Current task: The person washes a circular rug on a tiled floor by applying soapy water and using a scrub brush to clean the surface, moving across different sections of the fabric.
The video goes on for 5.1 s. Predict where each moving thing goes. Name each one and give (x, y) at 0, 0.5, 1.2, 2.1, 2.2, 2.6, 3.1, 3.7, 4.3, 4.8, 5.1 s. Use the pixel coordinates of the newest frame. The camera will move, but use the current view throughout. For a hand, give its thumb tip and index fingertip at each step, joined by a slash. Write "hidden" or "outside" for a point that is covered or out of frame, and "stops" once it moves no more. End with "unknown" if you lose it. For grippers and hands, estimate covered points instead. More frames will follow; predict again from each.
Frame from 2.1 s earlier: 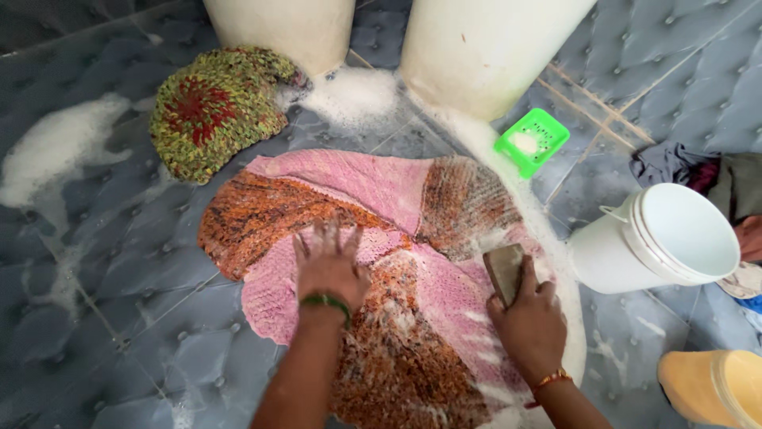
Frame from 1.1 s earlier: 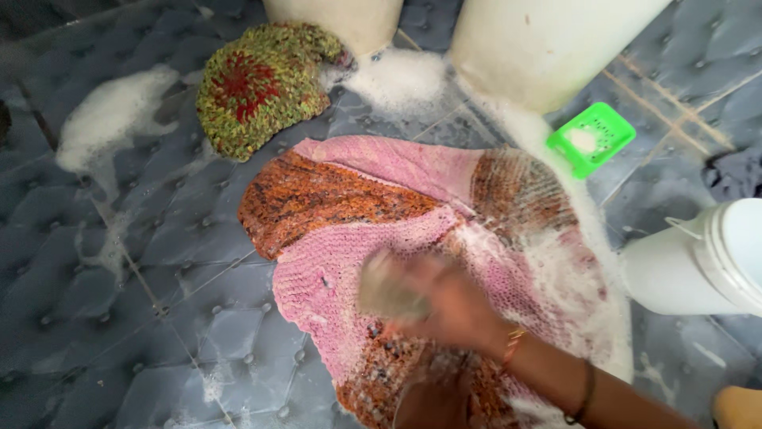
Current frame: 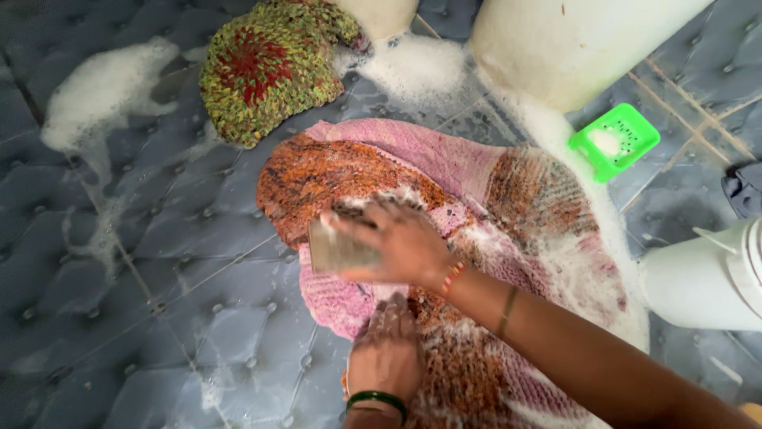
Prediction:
grey-brown scrub brush: (345, 247) (338, 323) (335, 195) (377, 196) (359, 229) (332, 209) (339, 228) (361, 201) (376, 227) (352, 225) (334, 223)
pink and orange knitted rug: (441, 265) (435, 268) (434, 267) (438, 274) (436, 276) (435, 280) (439, 279) (432, 282) (444, 286) (441, 279) (444, 275)
left hand: (403, 340)/(398, 308) (416, 375)/(407, 350) (416, 365)/(408, 362) (366, 283)/(359, 273) (381, 315)/(366, 307) (380, 320)/(369, 314) (377, 314)/(369, 310) (371, 324)/(366, 311) (398, 325)/(376, 258) (384, 323)/(362, 274) (387, 317)/(363, 265)
right hand: (345, 286)/(326, 222) (346, 357)/(315, 299) (326, 229)/(327, 171) (363, 225)/(386, 167) (349, 270)/(360, 206) (322, 246)/(337, 191) (337, 268)/(339, 208) (350, 232)/(372, 185) (383, 254)/(376, 205) (355, 232)/(359, 216) (349, 237)/(334, 201)

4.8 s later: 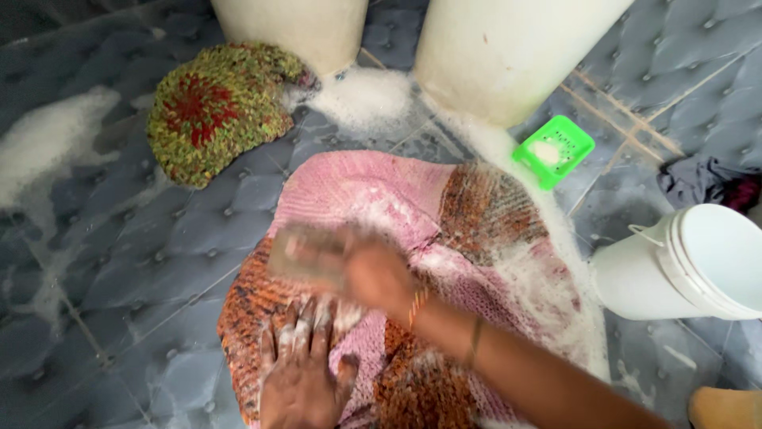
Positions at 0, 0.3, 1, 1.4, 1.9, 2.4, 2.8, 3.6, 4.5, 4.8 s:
grey-brown scrub brush: (307, 257) (289, 257) (311, 196) (319, 218) (421, 217) (407, 212) (378, 180) (408, 218) (386, 230) (373, 239)
pink and orange knitted rug: (402, 300) (404, 296) (397, 299) (396, 300) (400, 295) (391, 302) (386, 301) (398, 312) (383, 321) (390, 309)
left hand: (350, 351)/(324, 303) (351, 345)/(324, 295) (324, 338)/(309, 307) (319, 344)/(306, 321) (349, 338)/(338, 293) (344, 349)/(345, 322) (346, 361)/(341, 344) (380, 324)/(362, 284) (287, 317)/(284, 308) (376, 322)/(369, 280)
right hand: (310, 264)/(314, 248) (306, 269)/(287, 236) (315, 220)/(300, 184) (314, 235)/(321, 222) (403, 236)/(424, 197) (405, 221)/(406, 192) (368, 210)/(386, 195) (394, 244)/(409, 197) (381, 268)/(385, 212) (381, 283)/(367, 235)

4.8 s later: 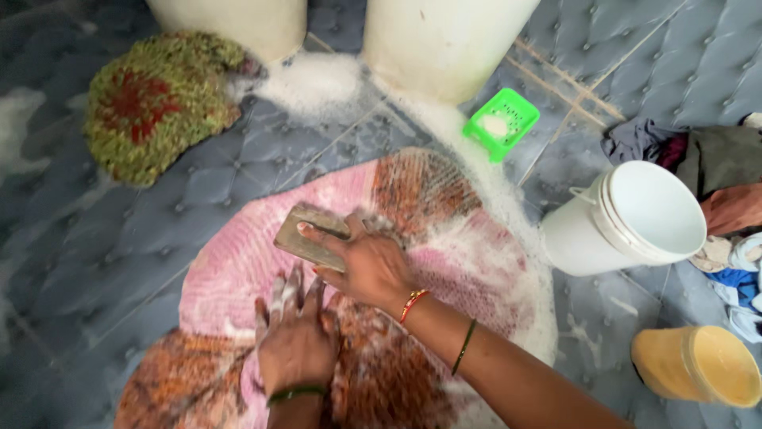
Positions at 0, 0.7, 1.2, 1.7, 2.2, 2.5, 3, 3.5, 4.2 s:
grey-brown scrub brush: (313, 237) (352, 169) (332, 160) (375, 182) (380, 217) (409, 193) (439, 190) (381, 230) (370, 152)
pink and orange knitted rug: (339, 304) (337, 293) (331, 289) (341, 285) (349, 304) (345, 308) (355, 309) (363, 275) (350, 287)
left hand: (325, 318)/(316, 278) (319, 322)/(314, 281) (315, 320)/(301, 296) (324, 304)/(312, 274) (322, 299)/(312, 293) (293, 236)/(289, 227) (346, 289)/(334, 245) (396, 310)/(379, 275) (385, 315)/(370, 272)
right hand: (326, 279)/(307, 234) (339, 190)/(343, 152) (319, 177)/(323, 138) (365, 204)/(372, 159) (401, 257)/(377, 191) (454, 242)/(402, 156) (450, 230)/(446, 173) (374, 250)/(356, 214) (362, 177)/(355, 137)

